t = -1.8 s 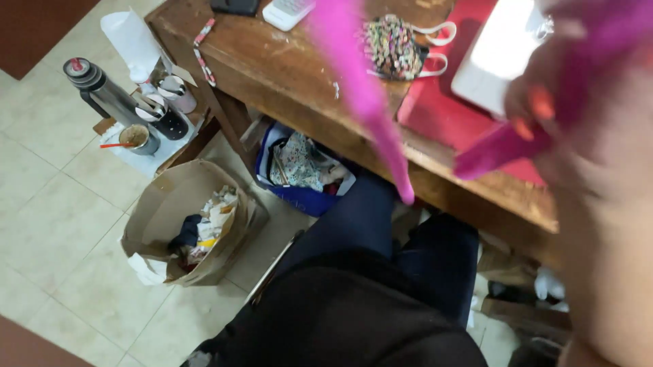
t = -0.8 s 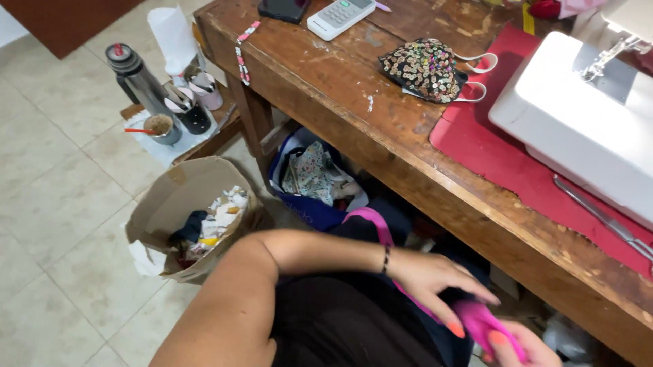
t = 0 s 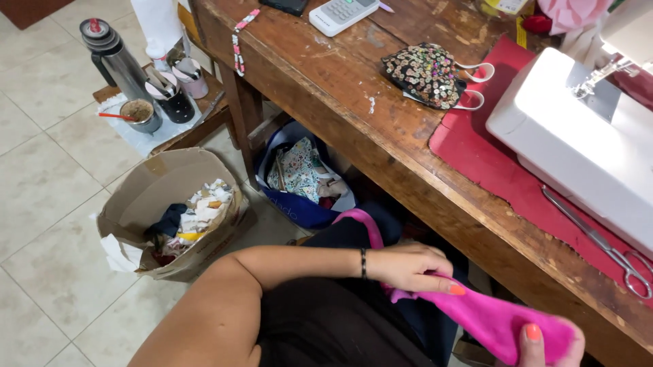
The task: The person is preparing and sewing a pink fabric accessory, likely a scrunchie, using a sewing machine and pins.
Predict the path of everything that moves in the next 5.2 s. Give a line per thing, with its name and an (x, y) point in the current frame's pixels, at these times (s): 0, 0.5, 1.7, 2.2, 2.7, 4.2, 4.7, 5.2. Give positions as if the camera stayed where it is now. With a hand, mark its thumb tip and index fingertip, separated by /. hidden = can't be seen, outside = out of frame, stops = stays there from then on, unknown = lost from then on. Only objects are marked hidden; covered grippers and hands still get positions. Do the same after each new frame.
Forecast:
pink fabric strip: (480, 314) (497, 294) (479, 313) (464, 312) (483, 328) (396, 275) (417, 295) (410, 289)
left hand: (455, 290)/(427, 282) (483, 298)/(504, 263) (496, 290)/(472, 304) (435, 270)/(444, 269) (411, 237)/(404, 239) (311, 211)/(309, 214) (430, 286)/(415, 280) (443, 305)/(439, 298)
right hand: (533, 326)/(548, 321) (497, 312)/(531, 279) (490, 341)/(549, 322) (498, 345)/(495, 339) outside outside/(459, 362) (457, 312)/(467, 312) (458, 312)/(470, 323)

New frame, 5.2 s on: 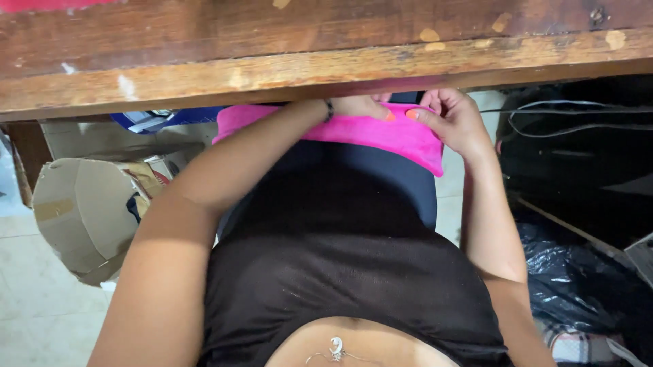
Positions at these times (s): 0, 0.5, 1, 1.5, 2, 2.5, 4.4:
pink fabric strip: (347, 128) (353, 125) (361, 176) (426, 266) (467, 117) (561, 68) (406, 102)
red cloth mat: (41, 4) (41, 4) (41, 4) (41, 4) (41, 4) outside hidden
left hand: (394, 113)/(388, 104) (323, 90)/(324, 83) (264, 176)/(267, 177) (172, 265)/(171, 263) unknown
right hand: (410, 113)/(429, 115) (422, 110)/(433, 110) (471, 192)/(485, 165) outside unknown

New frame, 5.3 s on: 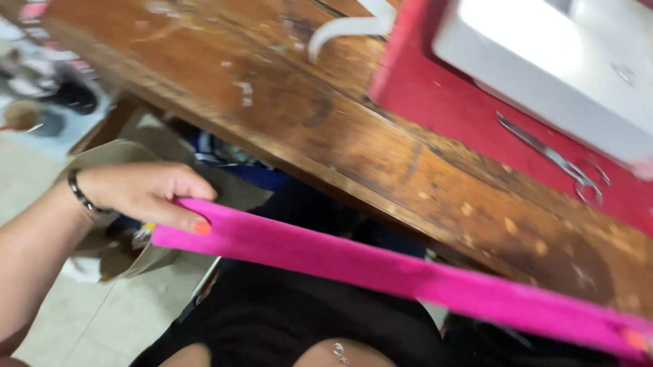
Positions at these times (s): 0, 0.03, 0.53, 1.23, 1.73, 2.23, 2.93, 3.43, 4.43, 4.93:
pink fabric strip: (393, 273) (387, 277) (423, 237) (469, 184) (434, 270) (413, 165) (394, 131) (355, 125) (366, 125) (370, 145)
left hand: (205, 230)/(177, 220) (188, 224)/(167, 218) unknown

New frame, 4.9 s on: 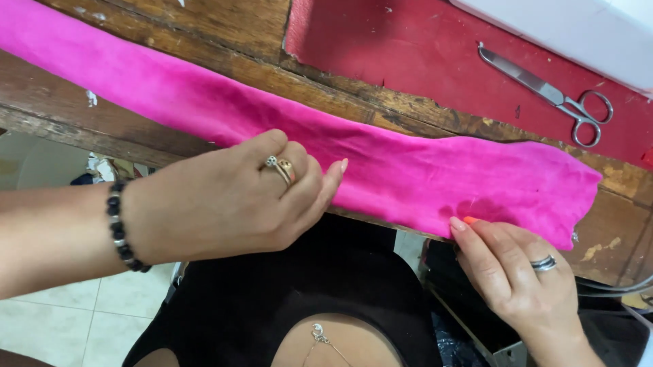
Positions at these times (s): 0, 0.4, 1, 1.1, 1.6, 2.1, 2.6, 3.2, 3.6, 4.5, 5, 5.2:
pink fabric strip: (301, 133) (312, 132) (390, 130) (412, 133) (416, 132) (417, 134) (423, 132) (335, 113) (239, 93) (296, 147) (298, 146) (294, 133)
left hand: (294, 183)/(341, 167) (440, 219)/(480, 207) (497, 227)/(522, 218) (509, 223)/(542, 220) (512, 235)/(571, 217) (509, 228)/(563, 222) (514, 252)/(565, 229) (449, 221)/(495, 219) (389, 127)/(388, 144) (372, 122)/(357, 101) (326, 89)/(327, 90) (304, 81)/(315, 70)
right hand: (465, 239)/(459, 220) (484, 251)/(462, 228) (582, 251)/(580, 239) (612, 233)/(616, 231) (596, 223)/(622, 224) (572, 258)/(565, 282) (604, 241)/(623, 214) (600, 152)/(590, 124) (446, 76)/(444, 79) (406, 122)/(418, 83) (396, 114)/(411, 114) (411, 99)/(419, 104)

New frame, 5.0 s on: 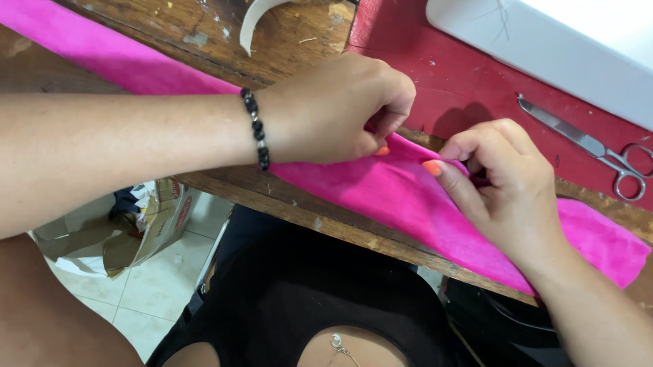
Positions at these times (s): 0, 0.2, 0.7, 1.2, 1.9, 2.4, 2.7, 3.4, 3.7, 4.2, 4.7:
pink fabric strip: (337, 183) (334, 171) (303, 116) (279, 108) (290, 156) (320, 165) (362, 167) (316, 174) (306, 173) (273, 170) (230, 183)
metal scissors: (592, 147) (592, 147) (592, 147) (592, 147) (592, 147) (592, 147) (592, 147) (584, 146) (596, 145) (481, 307) (223, 311)
left hand: (367, 133)/(370, 137) (348, 125)/(360, 119) (341, 181)/(343, 188) (355, 189)/(372, 186) (153, 107)/(165, 119) (181, 146)/(205, 113) (186, 102)/(185, 61) (247, 146)/(236, 133) (284, 156)/(286, 140) (247, 196)/(264, 164) (261, 172)/(253, 152)
right hand: (432, 161)/(446, 162) (447, 146)/(454, 153) (423, 170)/(407, 166) (407, 199)/(410, 205) (395, 222)/(393, 209) (628, 242)/(611, 232) (621, 285)/(641, 252) (630, 187)/(630, 150) (615, 184)/(619, 163) outside/(416, 337) outside/(246, 327)

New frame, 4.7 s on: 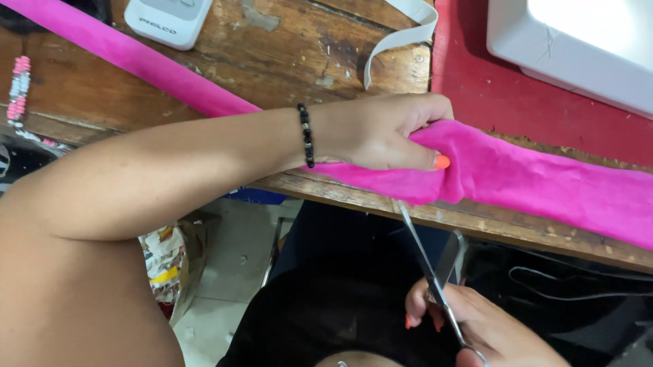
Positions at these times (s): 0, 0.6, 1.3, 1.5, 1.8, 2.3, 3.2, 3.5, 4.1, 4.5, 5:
pink fabric strip: (408, 181) (423, 159) (421, 154) (420, 153) (425, 162) (426, 147) (426, 148) (409, 173) (410, 186) (400, 188) (414, 199)
metal scissors: (437, 285) (421, 243) (427, 239) (423, 235) (427, 235) (431, 231) (435, 222) (434, 222) (442, 221) (445, 224) (455, 219)
left hand: (443, 165)/(433, 151) (429, 191)/(431, 153) (427, 187)/(428, 150) (427, 187)/(428, 150) (436, 195)/(431, 157) (440, 186)/(432, 146) (456, 172)/(435, 145) (452, 138)/(449, 116) (450, 166)/(462, 125) (457, 187)/(459, 184) (464, 194)/(410, 168)
right hand: (477, 360)/(417, 319) (408, 305)/(397, 286) (405, 296)/(408, 289) (407, 293)/(406, 285) (426, 294)/(403, 275) (414, 293)/(412, 284) (423, 275)/(415, 269) (425, 278)/(417, 271) (437, 278)/(424, 271) (455, 292)/(427, 276) (488, 297)/(432, 273)

